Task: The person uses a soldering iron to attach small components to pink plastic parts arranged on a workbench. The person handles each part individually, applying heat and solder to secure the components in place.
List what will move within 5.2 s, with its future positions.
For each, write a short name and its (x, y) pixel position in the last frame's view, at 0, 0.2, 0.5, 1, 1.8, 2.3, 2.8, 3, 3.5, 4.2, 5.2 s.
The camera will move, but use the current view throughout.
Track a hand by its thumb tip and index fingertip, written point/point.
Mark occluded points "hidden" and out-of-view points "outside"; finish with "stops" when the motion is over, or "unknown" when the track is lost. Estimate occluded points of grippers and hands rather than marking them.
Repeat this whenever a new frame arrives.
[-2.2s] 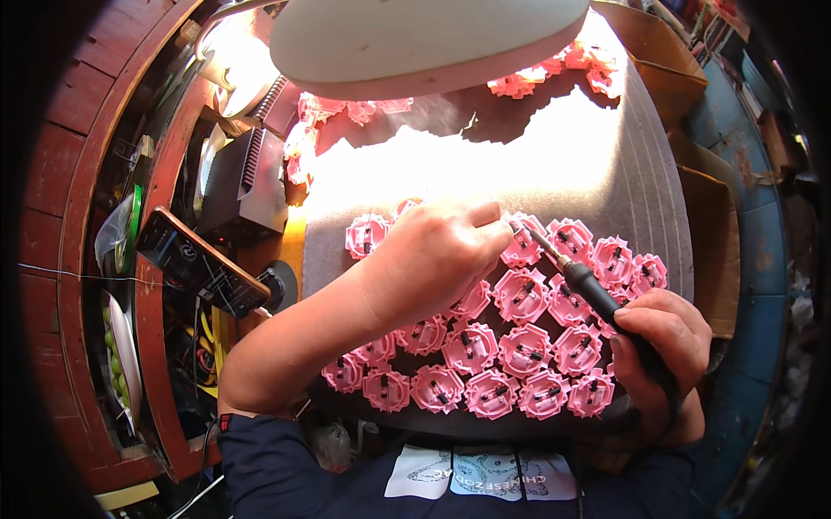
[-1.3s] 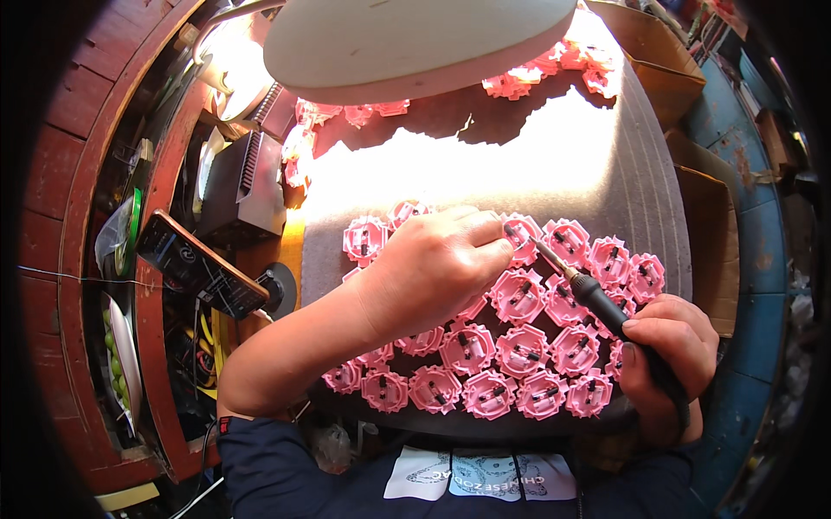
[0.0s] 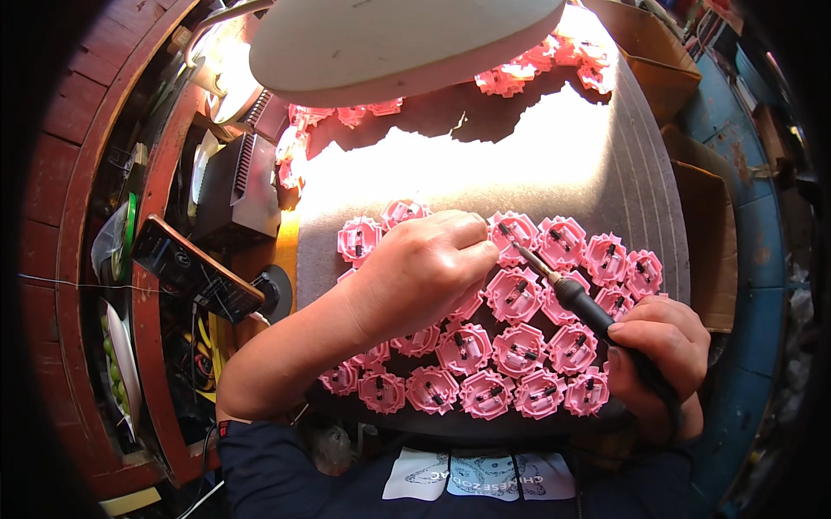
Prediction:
black soldering iron: (584, 308) (584, 308) (583, 308) (590, 307) (585, 309) (613, 348) (604, 357) (601, 358) (601, 357) (605, 356) (586, 358)
thin silver solder wire: (503, 249) (502, 249) (504, 245) (487, 251) (500, 248) (514, 290) (513, 298) (513, 298) (514, 296) (499, 299) (500, 300)
left hand: (476, 264)/(485, 258) (476, 264)/(485, 258) (481, 263)/(485, 255) (464, 270)/(472, 261) (472, 266)/(480, 258) (477, 317)/(491, 309) (476, 325)/(492, 315) (476, 325)/(492, 315) (479, 319)/(493, 309) (468, 324)/(479, 316) (463, 325)/(478, 313)
right hand: (609, 346)/(616, 326) (607, 347)/(615, 328) (607, 347)/(614, 327) (612, 345)/(621, 327) (607, 342)/(616, 326) (633, 376)/(646, 368) (620, 388)/(633, 378) (618, 386)/(630, 378) (618, 387)/(630, 378) (622, 384)/(636, 377) (606, 385)/(616, 376)

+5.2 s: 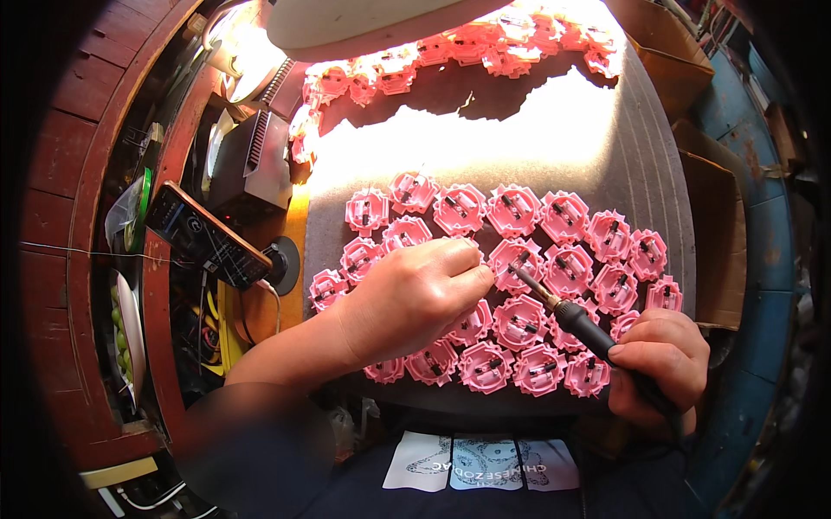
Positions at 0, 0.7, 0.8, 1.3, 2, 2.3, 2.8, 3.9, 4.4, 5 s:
black soldering iron: (586, 332) (584, 333) (584, 334) (601, 336) (594, 343) (596, 343) (602, 345) (615, 434) (607, 437) (605, 439)
thin silver solder wire: (501, 272) (501, 269) (500, 268) (499, 277) (511, 280) (513, 279) (465, 312) (516, 393) (525, 387) (531, 379)
left hand: (464, 297)/(478, 284) (467, 295)/(481, 280) (468, 295)/(482, 280) (465, 302)/(477, 287) (476, 306)/(493, 289) (477, 304)/(495, 289) (447, 321)/(451, 317) (482, 409)/(503, 401) (492, 401)/(508, 396) (500, 393)/(514, 389)
right hand: (606, 363)/(616, 352) (606, 362)/(614, 351) (606, 362)/(614, 351) (618, 370)/(629, 360) (612, 376)/(623, 364) (615, 376)/(626, 364) (622, 376)/(633, 364) (625, 469)/(636, 458) (614, 470)/(626, 458) (612, 470)/(623, 459)

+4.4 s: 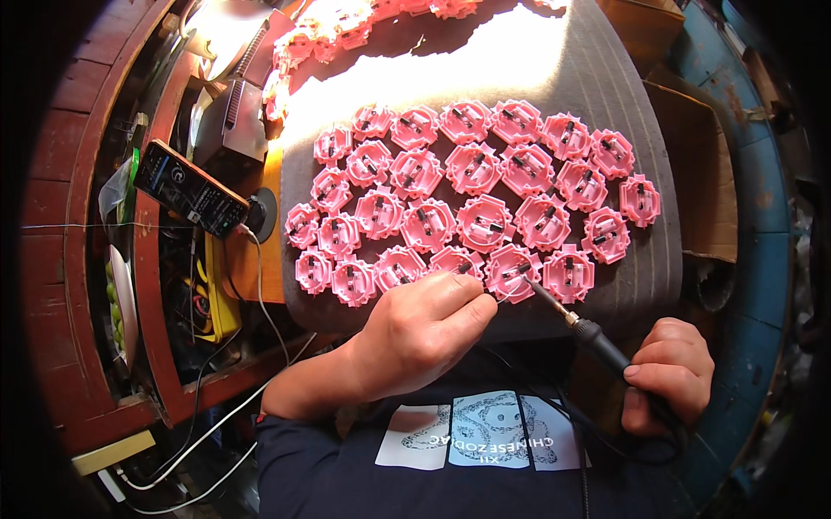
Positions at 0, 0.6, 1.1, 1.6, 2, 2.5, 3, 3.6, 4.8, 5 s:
black soldering iron: (602, 348) (601, 350) (601, 347) (584, 341) (580, 341) (595, 344) (590, 357) (585, 357) (644, 357) (641, 360)
thin silver solder wire: (504, 298) (509, 290) (495, 290) (496, 285) (497, 281) (491, 299) (501, 301) (503, 297) (569, 299) (565, 299)
left hand: (471, 319)/(485, 307) (479, 310)/(491, 300) (468, 306)/(480, 298) (469, 301)/(480, 293) (472, 301)/(482, 290) (468, 316)/(474, 307) (468, 325)/(481, 311) (470, 320)/(483, 307) (529, 324)/(548, 310) (527, 321)/(549, 308)
right hand: (618, 390)/(628, 370) (615, 391)/(625, 372) (613, 390)/(626, 373) (602, 383)/(609, 367) (599, 385)/(604, 367) (609, 393)/(616, 374) (606, 402)/(614, 385) (604, 403)/(610, 387) (650, 404)/(667, 389) (647, 406)/(664, 390)

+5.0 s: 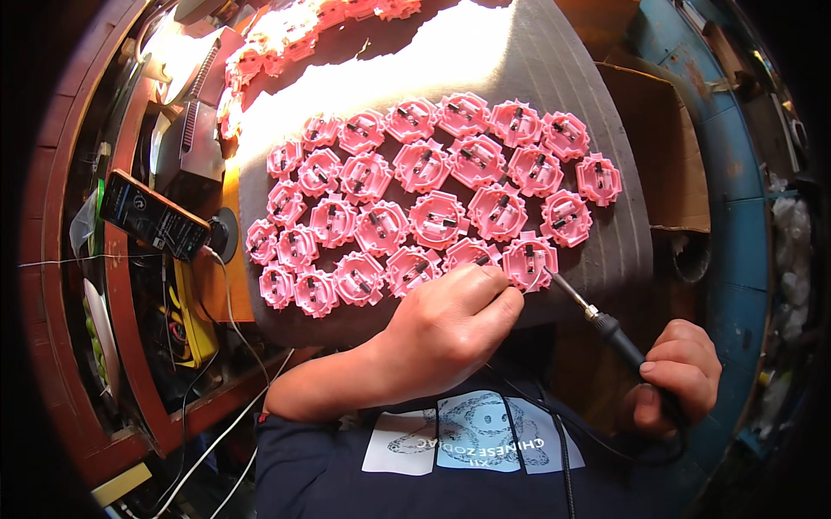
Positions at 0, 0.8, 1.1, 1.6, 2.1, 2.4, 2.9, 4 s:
black soldering iron: (618, 341) (616, 342) (619, 334) (617, 326) (612, 325) (621, 326) (605, 336) (611, 334)
thin silver solder wire: (530, 288) (532, 282) (529, 270) (532, 265) (527, 263) (525, 262) (519, 278) (483, 267)
left hand: (493, 315)/(513, 298) (499, 305)/(518, 292) (502, 294)/(519, 281) (504, 288)/(522, 272) (503, 286)/(519, 271) (497, 286)/(512, 273) (492, 298)/(508, 286) (476, 299)/(477, 292)
right hand: (631, 386)/(646, 369) (629, 387)/(641, 369) (632, 380)/(647, 360) (629, 371)/(643, 348) (627, 373)/(641, 349) (630, 372)/(646, 348) (621, 381)/(633, 362) (627, 378)/(638, 361)

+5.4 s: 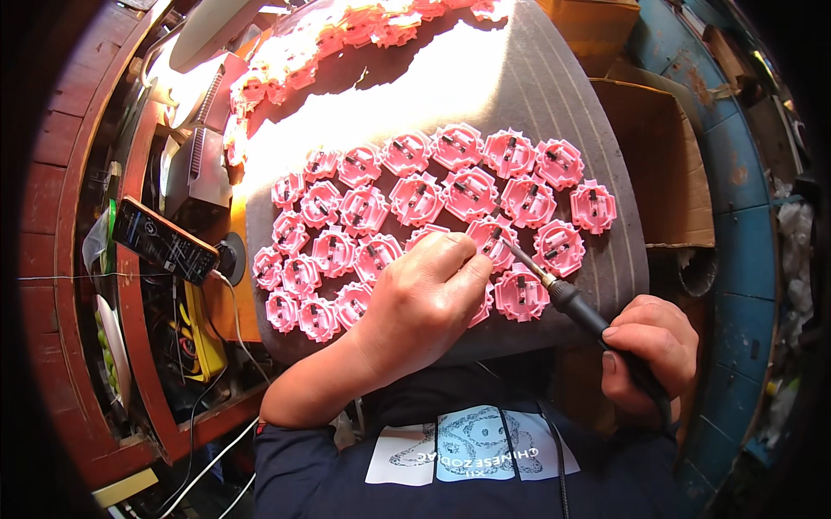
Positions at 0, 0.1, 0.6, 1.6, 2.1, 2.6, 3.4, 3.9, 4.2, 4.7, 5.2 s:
black soldering iron: (580, 311) (580, 312) (580, 311) (562, 313) (566, 314) (579, 321) (581, 321) (522, 332) (493, 353) (445, 393) (621, 243)
thin silver solder wire: (495, 252) (495, 252) (497, 249) (480, 256) (483, 254) (491, 265) (483, 278) (489, 399) (481, 419) (351, 440) hidden
left hand: (476, 279)/(487, 263) (476, 279)/(487, 263) (475, 275)/(485, 261) (460, 277)/(468, 267) (461, 276)/(469, 265) (467, 285)/(478, 272) (458, 299)/(465, 288) (464, 399)/(458, 397) (472, 416)/(465, 417) (315, 441)/(306, 443) unknown
right hand: (595, 354)/(609, 332) (595, 353)/(609, 331) (597, 353)/(610, 330) (579, 356)/(592, 334) (582, 356)/(594, 333) (598, 369)/(611, 346) (598, 366)/(612, 342) (517, 431)/(530, 379) (483, 411)/(495, 421) (458, 444)/(459, 453) (680, 355)/(643, 245)

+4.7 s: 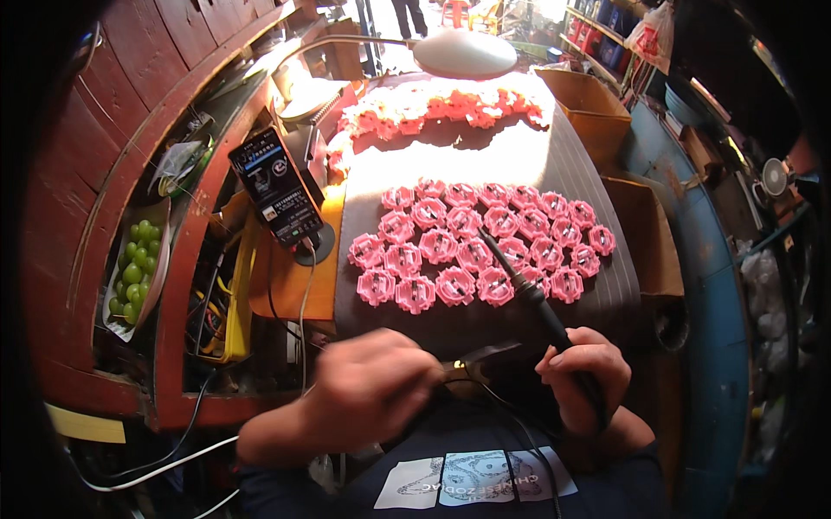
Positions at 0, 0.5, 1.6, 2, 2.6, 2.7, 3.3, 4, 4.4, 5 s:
black soldering iron: (545, 315) (625, 230) (593, 255) (591, 256) (591, 257) (590, 257) (594, 250) (594, 252) (594, 246) (587, 248)
thin silver solder wire: (480, 356) hidden (516, 240) (517, 241) (519, 239) (519, 239) (521, 232) (527, 230) (521, 224) (521, 224)
right hand: (549, 369)/(558, 365) (667, 265)/(634, 239) (601, 272)/(604, 249) (599, 274)/(602, 251) (600, 275)/(602, 254) (600, 275)/(602, 253) (604, 267)/(608, 247) (605, 270)/(608, 248) (602, 263)/(608, 243) (594, 267)/(598, 243)

